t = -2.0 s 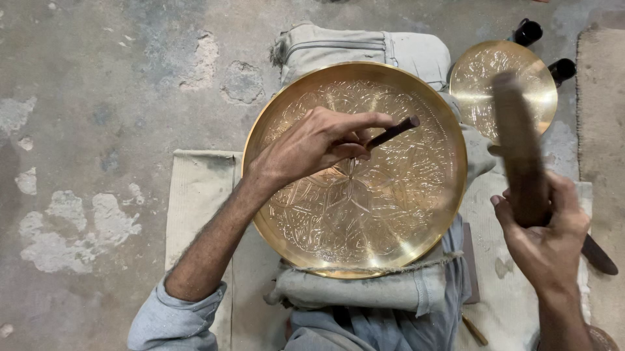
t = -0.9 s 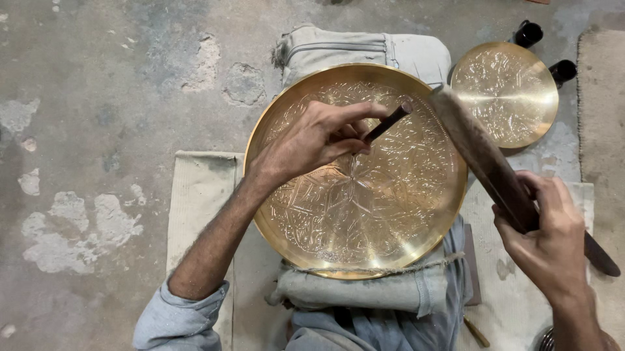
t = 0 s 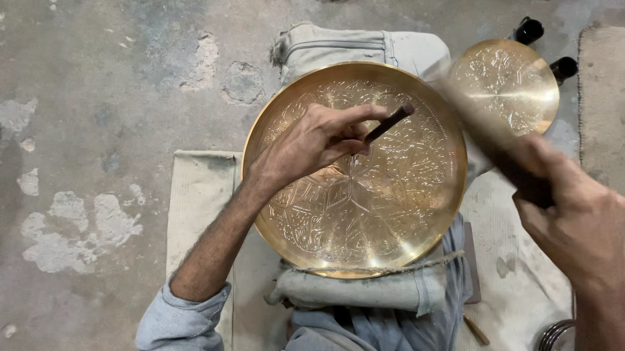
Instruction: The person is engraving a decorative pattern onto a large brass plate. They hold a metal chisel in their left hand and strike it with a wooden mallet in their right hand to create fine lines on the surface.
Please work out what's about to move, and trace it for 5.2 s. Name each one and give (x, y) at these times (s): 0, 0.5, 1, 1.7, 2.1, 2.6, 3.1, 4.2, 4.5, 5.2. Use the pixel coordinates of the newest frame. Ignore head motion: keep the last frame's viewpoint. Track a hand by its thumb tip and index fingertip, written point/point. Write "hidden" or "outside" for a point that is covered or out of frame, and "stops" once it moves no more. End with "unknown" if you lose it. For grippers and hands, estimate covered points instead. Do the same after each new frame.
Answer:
wooden stick mallet: (493, 141) (478, 145) (477, 146) (520, 132) (517, 137) (543, 134) (500, 144) (499, 131) (474, 137) (471, 136)
right hand: (527, 187)/(538, 139) (529, 193)/(534, 143) (527, 187)/(529, 145) (509, 185)/(540, 135) (511, 183)/(544, 143) (506, 184)/(532, 157) (517, 184)/(536, 148) (504, 188)/(521, 143) (511, 172)/(516, 139) (510, 172)/(516, 140)

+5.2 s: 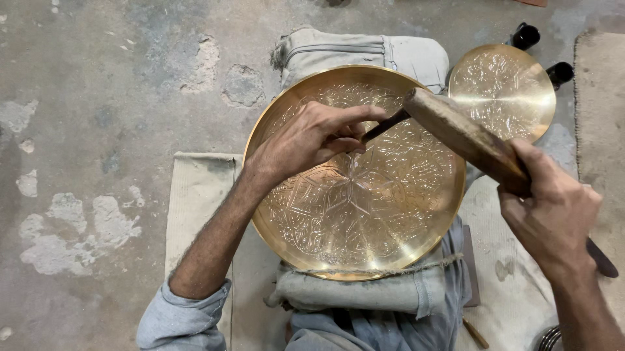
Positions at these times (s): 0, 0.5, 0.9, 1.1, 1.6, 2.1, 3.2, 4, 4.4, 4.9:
wooden stick mallet: (470, 139) (476, 137) (512, 123) (539, 118) (546, 109) (521, 115) (495, 124) (535, 107) (474, 131) (475, 126)
right hand: (509, 175)/(514, 143) (511, 172)/(521, 144) (500, 188)/(521, 148) (499, 173)/(532, 148) (493, 168)/(516, 152) (493, 175)/(521, 148) (503, 167)/(524, 143) (497, 163)/(520, 141) (513, 166)/(524, 138) (514, 164)/(524, 133)

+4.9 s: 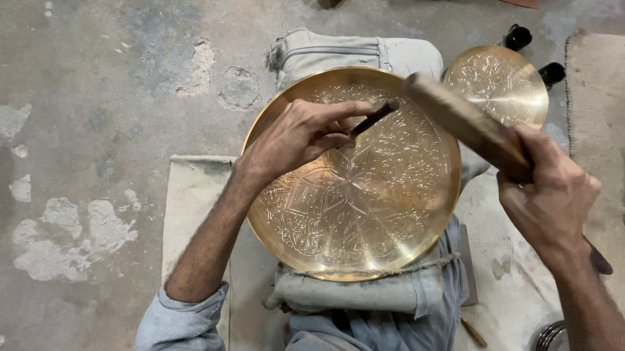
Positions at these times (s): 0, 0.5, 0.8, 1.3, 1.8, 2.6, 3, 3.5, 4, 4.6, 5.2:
wooden stick mallet: (470, 126) (476, 122) (528, 101) (536, 95) (525, 98) (528, 92) (480, 113) (489, 108) (493, 104) (454, 124) (466, 110)
left hand: (347, 145)/(373, 106) (346, 143)/(371, 105) (345, 143)/(369, 105) (344, 142)/(368, 104) (341, 141)/(365, 103) (340, 141)/(366, 102) (340, 139)/(364, 103) (339, 140)/(364, 103) (340, 141)/(364, 102) (339, 141)/(364, 103) (338, 139)/(361, 98)
right hand: (508, 164)/(517, 132) (507, 156)/(518, 126) (494, 158)/(514, 136) (492, 155)/(517, 132) (492, 152)/(524, 127) (492, 158)/(523, 119) (501, 158)/(518, 121) (496, 150)/(521, 118) (492, 155)/(516, 122) (499, 156)/(497, 128) (508, 144)/(512, 119)

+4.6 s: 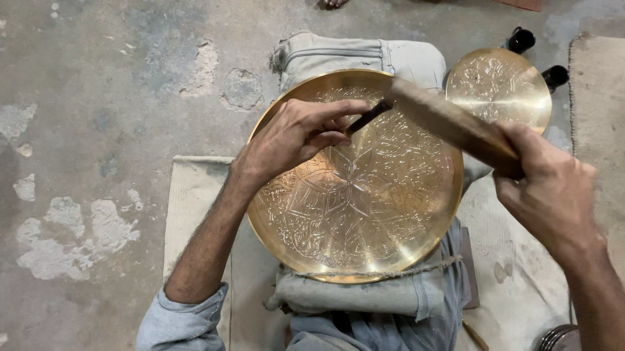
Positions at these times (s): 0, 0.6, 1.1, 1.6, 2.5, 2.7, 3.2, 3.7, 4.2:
dark metal chisel: (362, 121) (359, 119) (360, 118) (359, 117) (358, 119) (360, 118) (353, 118) (360, 137) (363, 139)
wooden stick mallet: (456, 127) (469, 112) (473, 110) (474, 109) (454, 127) (516, 94) (519, 134) (537, 233) (508, 125)
left hand: (341, 143)/(367, 105) (340, 141)/(363, 100) (339, 141)/(361, 102) (339, 141)/(362, 102) (338, 141)/(361, 100) (339, 141)/(362, 100) (343, 139)/(358, 102) (348, 156)/(364, 120) (349, 159)/(366, 126)
right hand: (502, 159)/(500, 131) (510, 147)/(515, 122) (507, 149)/(520, 115) (513, 154)/(522, 117) (506, 167)/(504, 131) (494, 166)/(515, 134) (486, 202)/(501, 169) (450, 261)/(466, 246) (495, 198)/(526, 150)

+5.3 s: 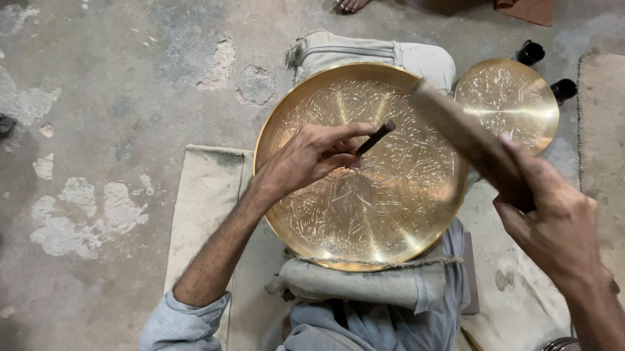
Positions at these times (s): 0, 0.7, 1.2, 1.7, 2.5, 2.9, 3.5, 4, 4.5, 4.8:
wooden stick mallet: (475, 143) (468, 149) (458, 151) (456, 151) (453, 145) (507, 118) (452, 145) (515, 114) (478, 130) (501, 121)
right hand: (505, 192)/(515, 139) (506, 197)/(507, 147) (504, 194)/(501, 145) (505, 188)/(500, 141) (505, 182)/(497, 140) (495, 172)/(525, 120) (494, 183)/(488, 138) (495, 168)/(521, 129) (501, 171)/(513, 124) (501, 166)/(521, 121)

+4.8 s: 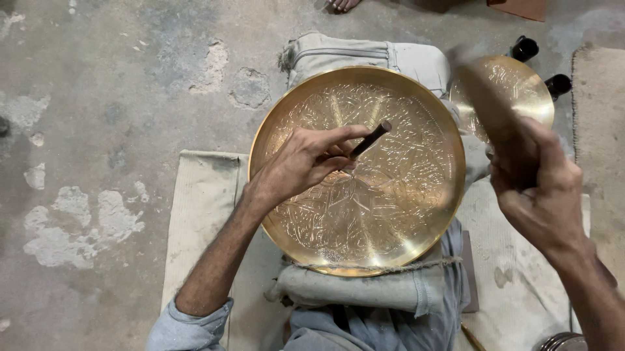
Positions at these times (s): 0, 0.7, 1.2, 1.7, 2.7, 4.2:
wooden stick mallet: (496, 120) (450, 139) (447, 145) (448, 136) (515, 114) (466, 148)
right hand: (498, 164)/(517, 120) (501, 166)/(496, 133) (499, 177)/(493, 142) (495, 176)/(488, 136) (490, 168)/(509, 140) (499, 177)/(507, 142)

